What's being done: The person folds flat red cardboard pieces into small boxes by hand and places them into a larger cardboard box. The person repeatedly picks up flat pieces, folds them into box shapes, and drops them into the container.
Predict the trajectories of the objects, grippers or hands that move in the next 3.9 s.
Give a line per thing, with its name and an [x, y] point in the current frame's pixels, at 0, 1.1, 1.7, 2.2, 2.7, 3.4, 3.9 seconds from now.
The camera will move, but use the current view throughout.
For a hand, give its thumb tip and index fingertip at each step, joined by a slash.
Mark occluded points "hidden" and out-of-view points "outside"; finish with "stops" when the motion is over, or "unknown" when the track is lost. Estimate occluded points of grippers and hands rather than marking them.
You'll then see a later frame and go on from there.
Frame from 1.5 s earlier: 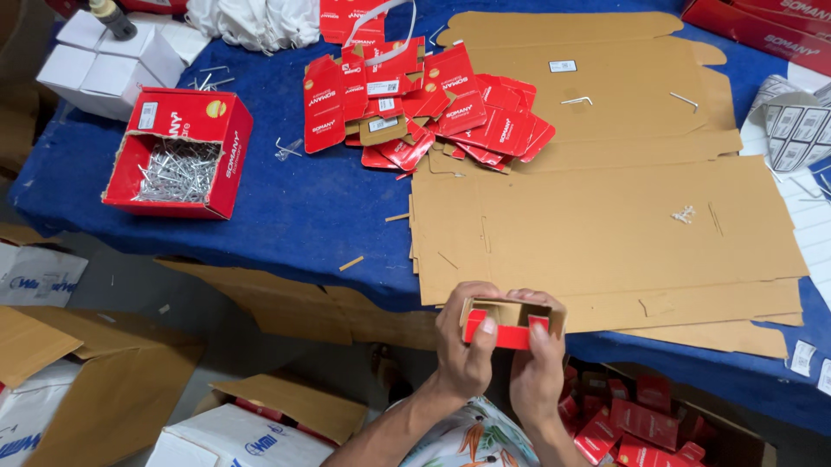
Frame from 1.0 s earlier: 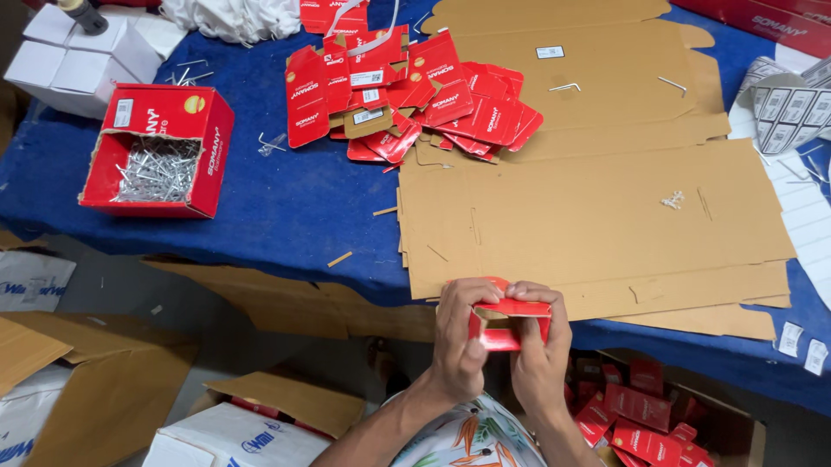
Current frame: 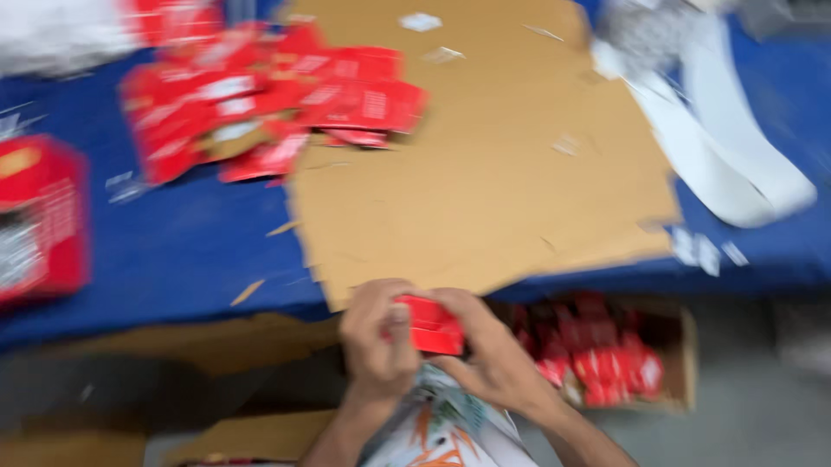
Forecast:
small red cardboard box: [377, 105] [377, 105] [357, 105] [407, 324] [417, 361] [419, 336] [411, 310]
left hand: [401, 303]/[411, 289] [382, 315]/[379, 307] [291, 360]/[293, 358] [425, 343]/[415, 242] [436, 385]/[417, 279] [397, 320]/[421, 265] [426, 312]/[397, 271]
right hand: [437, 355]/[440, 292] [494, 269]/[495, 267] [383, 139]/[411, 111] [445, 367]/[456, 318] [474, 318]/[466, 275] [514, 287]/[485, 262] [463, 283]/[448, 257]

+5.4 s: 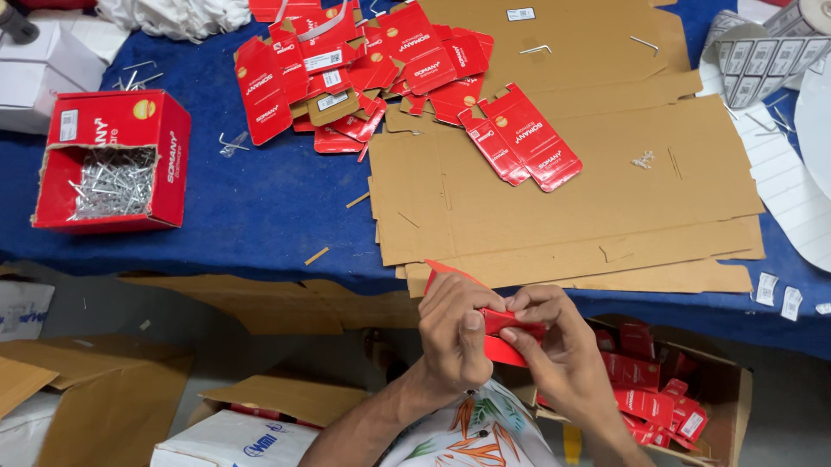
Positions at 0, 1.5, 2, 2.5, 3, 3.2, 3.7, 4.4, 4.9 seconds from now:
small red cardboard box: [521, 139] [521, 139] [500, 141] [433, 352] [425, 350] [404, 385] [395, 361] [409, 347] [405, 338]
left hand: [477, 307]/[493, 307] [403, 313]/[404, 311] [345, 337]/[348, 331] [478, 362]/[457, 278] [491, 371]/[431, 276] [459, 383]/[452, 288] [453, 324]/[417, 263] [464, 311]/[432, 281] [437, 317]/[434, 293]
right hand: [507, 338]/[518, 321] [551, 322]/[546, 311] [510, 180]/[562, 131] [461, 383]/[478, 287] [506, 341]/[489, 311] [503, 361]/[491, 298] [489, 317]/[485, 280] [509, 340]/[496, 288] [485, 315]/[471, 283]

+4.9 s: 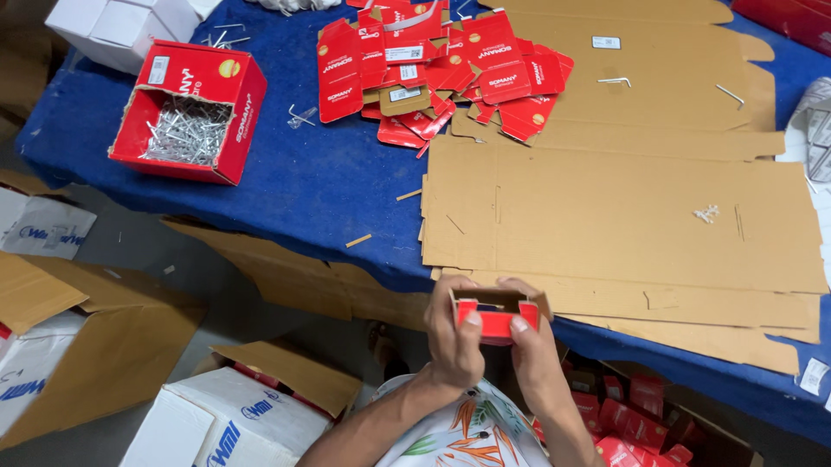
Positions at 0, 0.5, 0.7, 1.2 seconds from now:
small red cardboard box: [497, 315] [512, 331] [522, 327] [514, 331]
left hand: [475, 312]/[473, 289] [498, 357]/[499, 305] [513, 338]/[510, 301] [500, 318]/[506, 299]
right hand: [520, 320]/[507, 286] [533, 320]/[525, 301] [535, 312]/[531, 302] [516, 325]/[520, 305]

